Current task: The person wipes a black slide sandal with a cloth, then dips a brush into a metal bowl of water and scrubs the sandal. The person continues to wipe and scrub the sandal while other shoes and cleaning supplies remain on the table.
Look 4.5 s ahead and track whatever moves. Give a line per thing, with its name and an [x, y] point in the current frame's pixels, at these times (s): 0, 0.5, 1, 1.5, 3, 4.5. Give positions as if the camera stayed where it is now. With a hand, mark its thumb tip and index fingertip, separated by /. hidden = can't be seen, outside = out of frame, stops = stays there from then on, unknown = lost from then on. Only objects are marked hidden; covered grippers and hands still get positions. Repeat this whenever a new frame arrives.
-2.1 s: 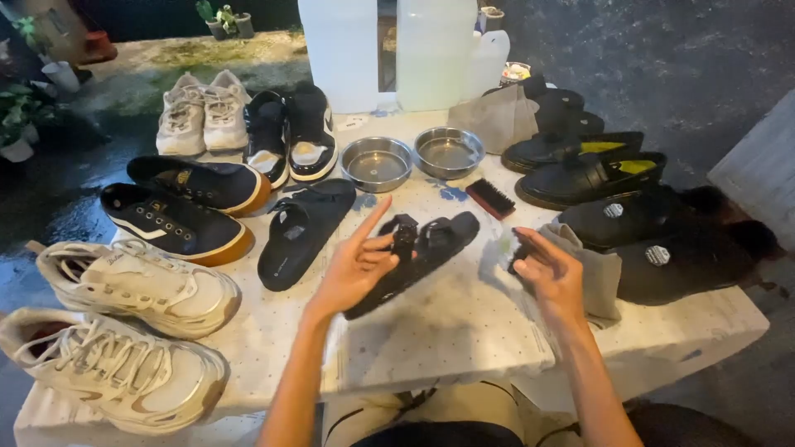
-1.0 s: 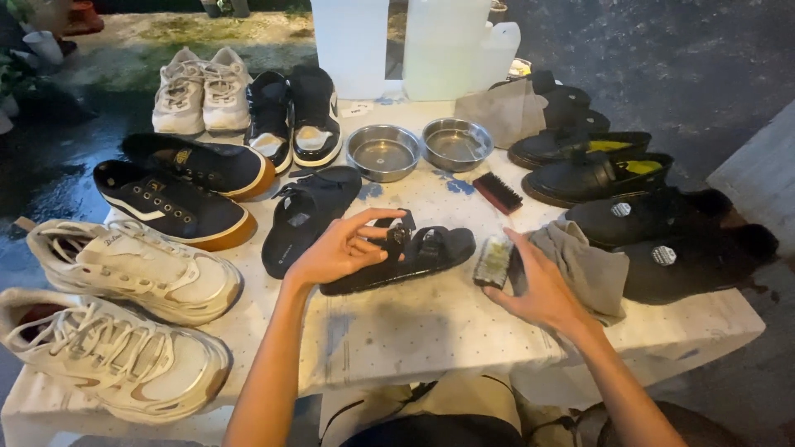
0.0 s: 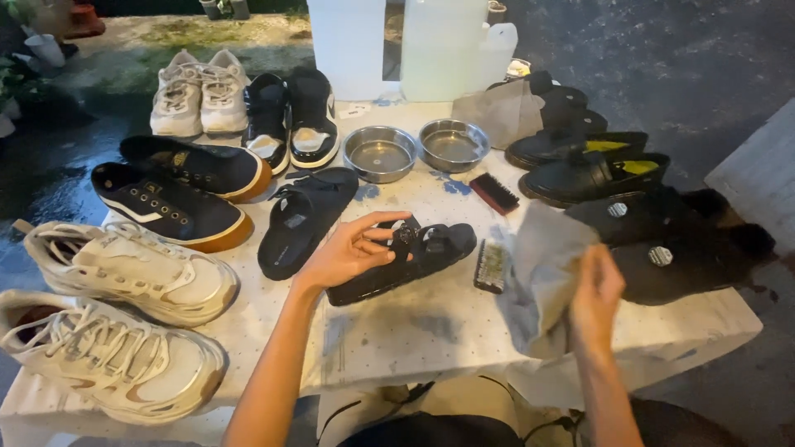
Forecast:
black slide sandal with buckles: [405, 262] [399, 258] [393, 259] [386, 256] [388, 241] [395, 240]
grey wiping cloth: [544, 276] [471, 276] [483, 274] [453, 286] [387, 315] [402, 301]
left hand: [394, 255]/[409, 214] [392, 240]/[403, 207] [391, 242]/[400, 213] [394, 234]/[399, 203] [369, 223]/[373, 198] [384, 218]/[380, 194]
right hand: [584, 248]/[576, 242] [469, 220]/[472, 221] [446, 247]/[454, 233] [404, 272]/[416, 256] [347, 323]/[327, 303] [379, 291]/[381, 285]

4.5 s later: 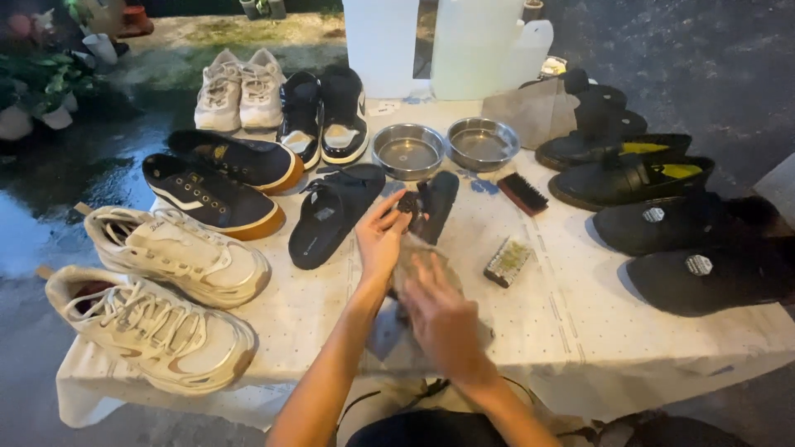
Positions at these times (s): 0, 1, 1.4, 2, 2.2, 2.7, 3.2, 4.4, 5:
black slide sandal with buckles: [420, 236] [417, 254] [414, 255] [421, 252] [422, 251] [430, 251] [430, 254] [423, 259] [421, 266]
grey wiping cloth: [425, 296] [454, 246] [450, 245] [459, 242] [459, 241] [456, 255] [467, 268] [469, 283] [508, 287]
left hand: [409, 214]/[407, 190] [422, 223]/[419, 202] [405, 224]/[408, 208] [425, 231]/[417, 202] [420, 231]/[415, 198] [433, 240]/[423, 200] [439, 246]/[450, 221] [438, 243]/[437, 216] [438, 257]/[447, 243]
right hand: [403, 284]/[404, 279] [427, 243]/[437, 217] [411, 258]/[412, 238] [419, 256]/[426, 229] [419, 256]/[424, 231] [442, 242]/[450, 228] [452, 248]/[463, 234] [466, 227]/[456, 209] [463, 246]/[449, 235]

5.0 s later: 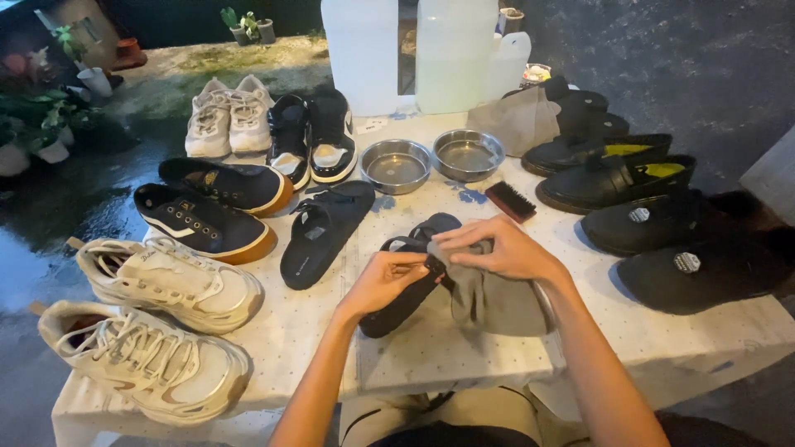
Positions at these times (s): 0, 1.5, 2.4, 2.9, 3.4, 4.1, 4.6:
grey wiping cloth: [493, 296] [485, 305] [486, 303] [480, 306] [472, 306] [459, 302] [463, 296]
left hand: [425, 269]/[434, 254] [433, 285]/[442, 274] [433, 297]/[439, 270] [429, 282]/[428, 281] [430, 284]/[432, 267] [431, 278]/[428, 250] [427, 269]/[426, 240]
right hand: [447, 258]/[432, 247] [442, 276]/[437, 263] [454, 268]/[440, 261] [441, 288]/[436, 256] [452, 273]/[441, 266] [431, 268]/[424, 248] [456, 255]/[452, 240]

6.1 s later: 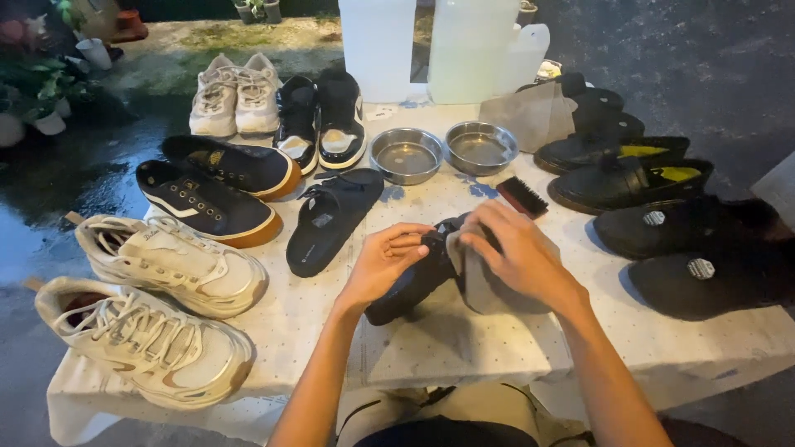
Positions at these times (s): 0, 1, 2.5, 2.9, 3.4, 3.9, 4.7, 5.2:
grey wiping cloth: [494, 276] [496, 280] [501, 282] [499, 284] [503, 288] [502, 288] [498, 291] [496, 295]
left hand: [428, 249]/[432, 227] [430, 252]/[434, 227] [447, 269]/[439, 229] [448, 269]/[436, 242] [453, 274]/[452, 248] [449, 276]/[427, 277] [436, 274]/[429, 279] [437, 277]/[429, 266]
right hand: [460, 240]/[463, 235] [450, 249]/[459, 234] [443, 244]/[454, 243] [449, 241]/[448, 237] [457, 258]/[450, 255] [456, 252]/[454, 254] [455, 259]/[456, 258] [455, 266]/[451, 263]

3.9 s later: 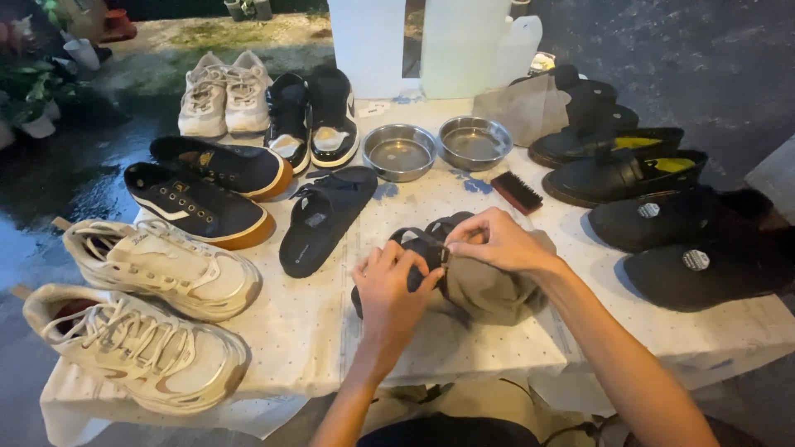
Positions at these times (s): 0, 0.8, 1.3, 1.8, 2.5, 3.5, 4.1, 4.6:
left hand: [442, 274]/[420, 276] [429, 273]/[422, 277] [430, 275]/[422, 265] [437, 286]/[429, 271] [427, 281]/[429, 278] [424, 281]/[430, 275] [429, 282]/[417, 276] [434, 285]/[423, 264]
right hand: [448, 250]/[447, 252] [448, 257]/[449, 256] [448, 264]/[444, 261] [448, 263]/[450, 269] [449, 258]/[452, 251] [442, 252]/[430, 254] [444, 273]/[433, 253] [434, 280]/[419, 254]

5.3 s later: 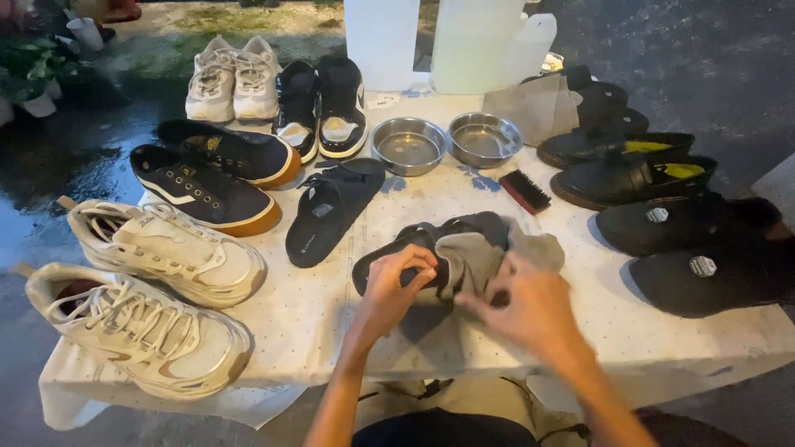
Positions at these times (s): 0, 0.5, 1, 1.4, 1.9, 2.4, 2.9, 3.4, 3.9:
grey wiping cloth: [491, 264] [493, 260] [482, 247] [482, 246] [487, 248] [498, 251] [495, 250] [501, 252] [503, 250]
left hand: [435, 274]/[436, 266] [432, 266]/[434, 266] [429, 263]/[429, 259] [429, 266]/[433, 234] [429, 259]/[432, 248] [426, 254]/[430, 246] [425, 254]/[427, 255] stops
right hand: [456, 306]/[492, 311] [496, 264]/[515, 274] [485, 228]/[489, 242] [474, 226]/[478, 235] [467, 225]/[468, 236] [456, 247]/[459, 258] [474, 242]/[479, 243] [454, 254]/[447, 246] [450, 246]/[453, 248]

